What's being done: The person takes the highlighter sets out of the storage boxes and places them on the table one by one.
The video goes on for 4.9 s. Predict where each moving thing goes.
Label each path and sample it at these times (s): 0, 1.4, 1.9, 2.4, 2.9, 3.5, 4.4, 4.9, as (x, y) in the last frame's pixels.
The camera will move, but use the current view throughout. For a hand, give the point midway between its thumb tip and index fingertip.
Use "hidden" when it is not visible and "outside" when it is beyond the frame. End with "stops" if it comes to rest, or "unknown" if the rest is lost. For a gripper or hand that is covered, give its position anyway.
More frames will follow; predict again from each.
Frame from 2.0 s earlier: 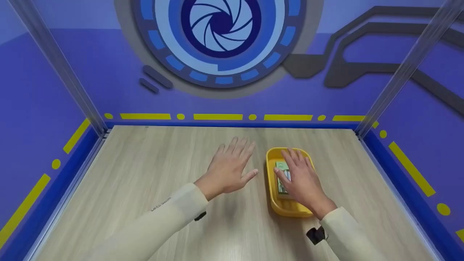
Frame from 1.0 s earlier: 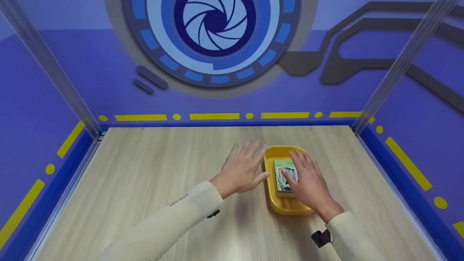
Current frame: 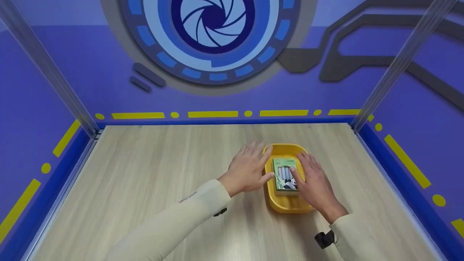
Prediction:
right hand: (295, 163) (302, 169) (304, 172) (303, 175) (302, 177) stops

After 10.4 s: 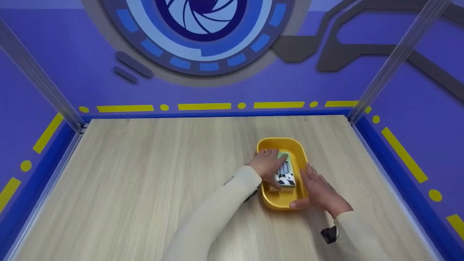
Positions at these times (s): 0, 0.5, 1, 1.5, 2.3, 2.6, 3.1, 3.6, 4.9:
green panda highlighter box: (281, 170) (281, 169) (280, 170) (279, 170) (277, 169) (275, 169) (271, 168) (269, 168) (268, 177)
left hand: (287, 174) (286, 174) (286, 174) (285, 175) (281, 174) (278, 174) (275, 174) (274, 173) (271, 178)

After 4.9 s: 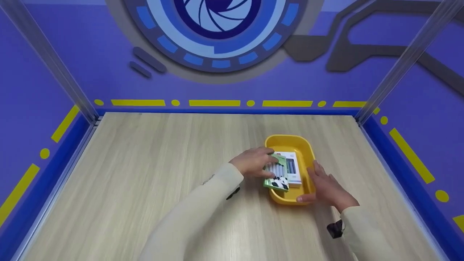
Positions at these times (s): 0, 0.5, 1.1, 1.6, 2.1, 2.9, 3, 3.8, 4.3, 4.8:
green panda highlighter box: (276, 173) (276, 175) (275, 173) (274, 174) (274, 174) (269, 173) (269, 173) (268, 173) (265, 172) (262, 171)
left hand: (279, 173) (280, 180) (277, 179) (277, 180) (277, 179) (277, 180) (277, 181) (278, 182) (276, 180) (272, 180)

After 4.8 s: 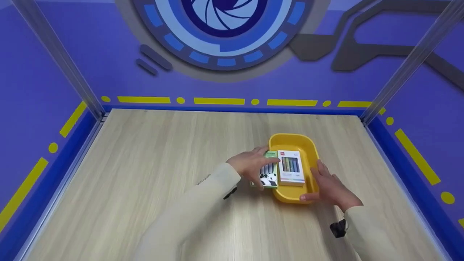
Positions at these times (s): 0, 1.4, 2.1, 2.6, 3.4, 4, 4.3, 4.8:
green panda highlighter box: (265, 169) (255, 167) (254, 170) stops
left hand: (275, 178) (265, 174) (263, 175) stops

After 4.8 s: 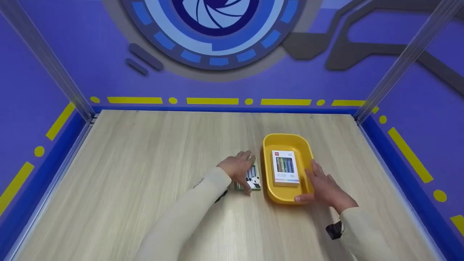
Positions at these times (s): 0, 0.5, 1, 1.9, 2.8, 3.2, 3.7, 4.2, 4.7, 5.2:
left hand: (255, 177) (256, 174) (260, 172) (263, 169) (267, 164) unknown

